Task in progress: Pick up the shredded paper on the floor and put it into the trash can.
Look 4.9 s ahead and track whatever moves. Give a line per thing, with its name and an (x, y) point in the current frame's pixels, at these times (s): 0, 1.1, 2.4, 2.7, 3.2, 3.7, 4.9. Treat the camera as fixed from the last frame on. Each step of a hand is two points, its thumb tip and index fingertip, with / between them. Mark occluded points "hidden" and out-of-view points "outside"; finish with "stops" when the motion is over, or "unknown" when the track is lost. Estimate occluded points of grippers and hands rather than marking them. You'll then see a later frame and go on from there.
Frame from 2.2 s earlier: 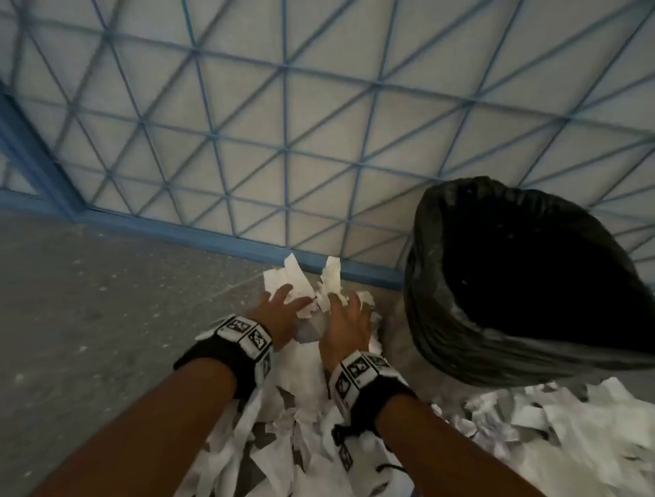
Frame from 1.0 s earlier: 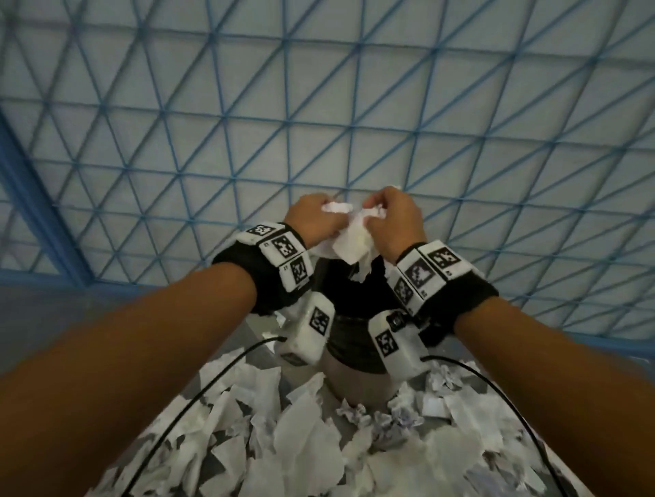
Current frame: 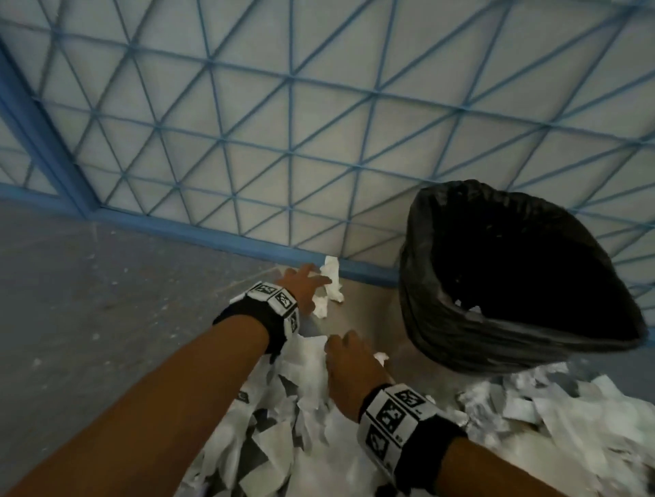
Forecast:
small white paper scrap: (330, 282) (345, 201) hidden hidden hidden hidden hidden
large torn white paper piece: (305, 361) (361, 341) (441, 427) stops
handful of torn white paper: hidden hidden (304, 342) (297, 336) (298, 358) (288, 385) (558, 247)
left hand: (310, 301)/(328, 278) (343, 210)/(346, 197) (262, 360)/(273, 313) (268, 379)/(282, 341) (275, 341)/(274, 333) (285, 404)/(282, 380) (572, 252)/(532, 229)
right hand: (334, 370)/(328, 344) (386, 275)/(373, 267) (317, 391)/(308, 363) (324, 384)/(314, 345) (320, 394)/(309, 354) (303, 410)/(299, 385) (582, 299)/(545, 273)

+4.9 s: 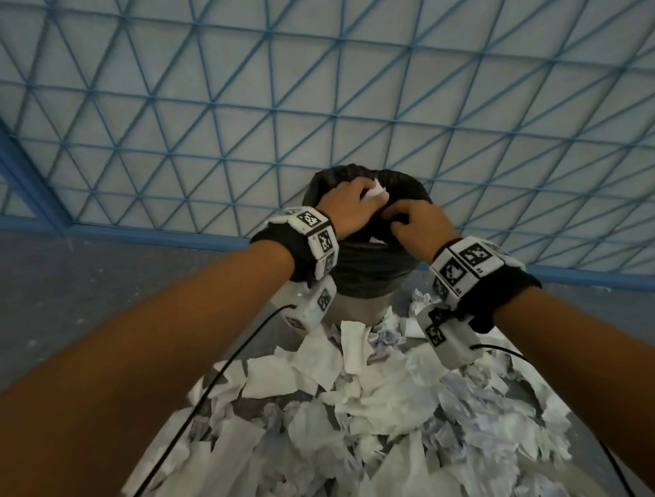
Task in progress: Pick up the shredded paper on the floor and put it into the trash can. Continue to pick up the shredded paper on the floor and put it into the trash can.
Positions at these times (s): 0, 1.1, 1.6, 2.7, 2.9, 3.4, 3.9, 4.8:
wad of crumpled white paper: hidden (204, 366) (183, 359) (321, 154) (366, 186) hidden hidden hidden
bunch of crumpled paper scraps: hidden hidden hidden (168, 411) (168, 411) (168, 411) (162, 415) (154, 393)
left hand: (385, 195)/(374, 187) (202, 371)/(203, 348) (182, 362)/(171, 336) (311, 137)/(308, 142) (355, 174)/(335, 164) (319, 193)/(326, 183) (164, 426)/(158, 383) (143, 386)/(143, 377)
right hand: (395, 223)/(380, 213) (213, 415)/(201, 383) (209, 358)/(201, 347) (354, 156)/(353, 151) (384, 196)/(388, 186) (343, 195)/(337, 178) (198, 423)/(188, 398) (163, 478)/(132, 444)

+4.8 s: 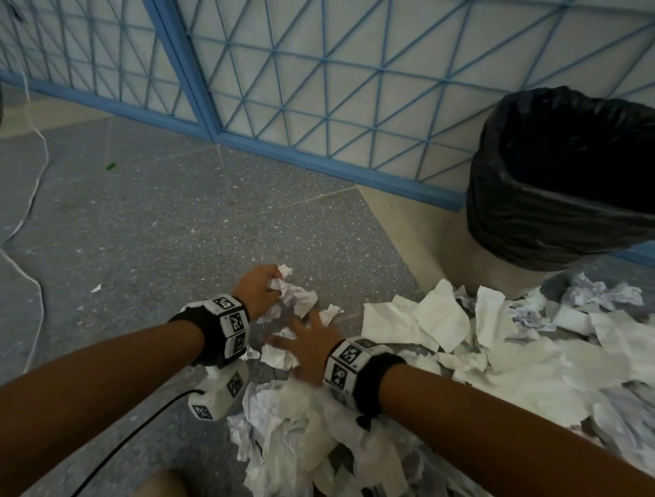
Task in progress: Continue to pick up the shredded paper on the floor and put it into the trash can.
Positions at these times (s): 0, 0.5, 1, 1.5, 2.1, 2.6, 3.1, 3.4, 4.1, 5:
bunch of crumpled paper scraps: (292, 302) (320, 296) outside (585, 117) hidden hidden hidden hidden hidden hidden
bunch of torn white paper: hidden hidden hidden hidden (324, 403) (324, 403) (310, 417) (306, 398) (321, 360) (609, 74)
left hand: (278, 292)/(279, 284) (303, 278)/(301, 269) (587, 22)/(546, 25) (534, 145)/(573, 96) (406, 172)/(425, 163) (247, 364)/(242, 343) (288, 433)/(300, 383) (282, 372)/(297, 366) (314, 373)/(317, 328) (527, 58)/(538, 67)
right hand: (289, 374)/(266, 337) (339, 329)/(325, 314) (630, 79)/outside (639, 149)/outside (422, 274)/(409, 265) (308, 388)/(296, 370) (333, 386)/(329, 358) (357, 380)/(337, 357) (341, 372)/(334, 337) outside

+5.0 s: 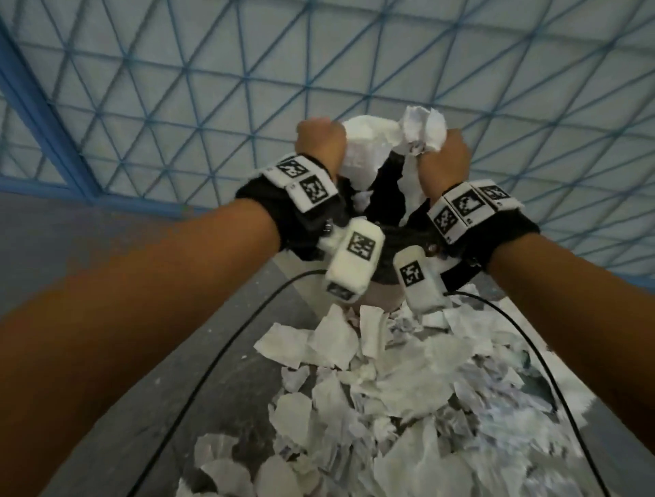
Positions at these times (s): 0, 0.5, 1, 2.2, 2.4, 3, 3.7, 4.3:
bunch of torn white paper: (389, 143) (388, 218) (388, 218) hidden hidden hidden hidden hidden
handful of crumpled paper scraps: outside outside (225, 486) outside outside (312, 222) (388, 214) (388, 214)
left hand: (335, 133)/(346, 139) (382, 179)/(388, 176) (235, 479)/(257, 414) outside outside (300, 212)/(291, 186) (396, 162)/(396, 160) (307, 374)/(314, 327)
right hand: (424, 144)/(438, 137) (404, 180)/(419, 161) (262, 453)/(262, 456) outside outside (321, 243)/(328, 235) (399, 192)/(424, 158) (339, 347)/(315, 317)

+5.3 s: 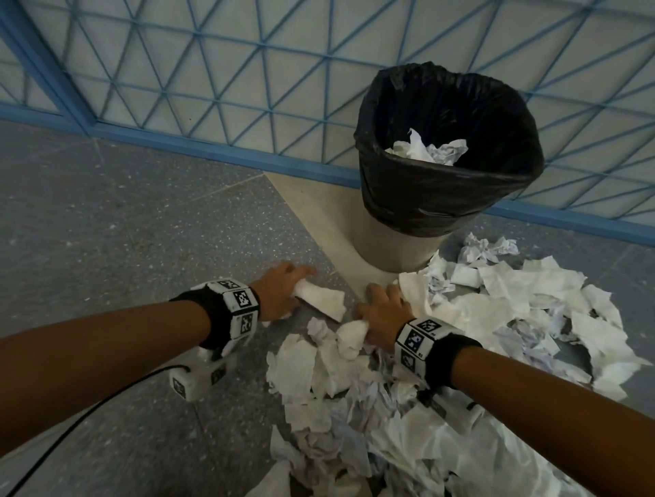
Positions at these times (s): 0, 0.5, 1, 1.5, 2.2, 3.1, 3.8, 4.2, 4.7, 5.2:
bunch of white paper pieces: (333, 307) (341, 319) (446, 77) (438, 132) (424, 118) (424, 118) hidden hidden hidden hidden
large bunch of shredded paper: hidden hidden hidden (411, 362) (411, 362) (376, 373) (473, 99) (461, 107) (437, 121) (425, 126)
left hand: (298, 300)/(312, 275) (307, 324)/(310, 319) (408, 63)/(407, 40) (439, 102)/(446, 45) (324, 351)/(339, 325) (342, 372)/(354, 357) (389, 121)/(403, 100) (458, 113)/(428, 97) (436, 121)/(422, 127) (228, 330)/(225, 295)
right hand: (363, 331)/(357, 312) (364, 317)/(352, 299) (482, 85)/(520, 46) (460, 131)/(472, 84) (397, 318)/(381, 284) (394, 356)/(375, 332) (506, 100)/(545, 40) (444, 128)/(477, 87) (447, 134)/(448, 151) (364, 290)/(353, 276)

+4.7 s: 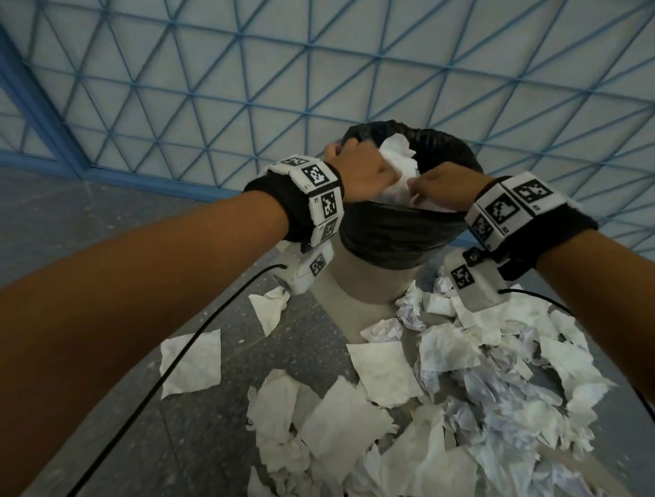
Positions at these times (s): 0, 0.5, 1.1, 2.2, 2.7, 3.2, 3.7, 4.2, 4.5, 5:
large wad of torn paper: (381, 371) (381, 371) (347, 360) (268, 420) (350, 356) (321, 407) (373, 175) (408, 166) (399, 177) (389, 173)
left hand: (397, 170)/(387, 174) (211, 366)/(209, 331) (221, 360)/(210, 324) (266, 320)/(277, 318) (328, 353)/(321, 339) (308, 402)/(315, 386) (348, 176)/(346, 161) (385, 150)/(382, 134) (389, 186)/(385, 186) (272, 246)/(281, 236)
right hand: (408, 180)/(412, 193) (343, 321)/(333, 308) (351, 341)/(348, 334) (279, 425)/(260, 403) (369, 364)/(375, 340) (340, 394)/(334, 385) (416, 154)/(427, 151) (429, 168)/(437, 152) (410, 184)/(420, 185) (359, 227)/(362, 228)

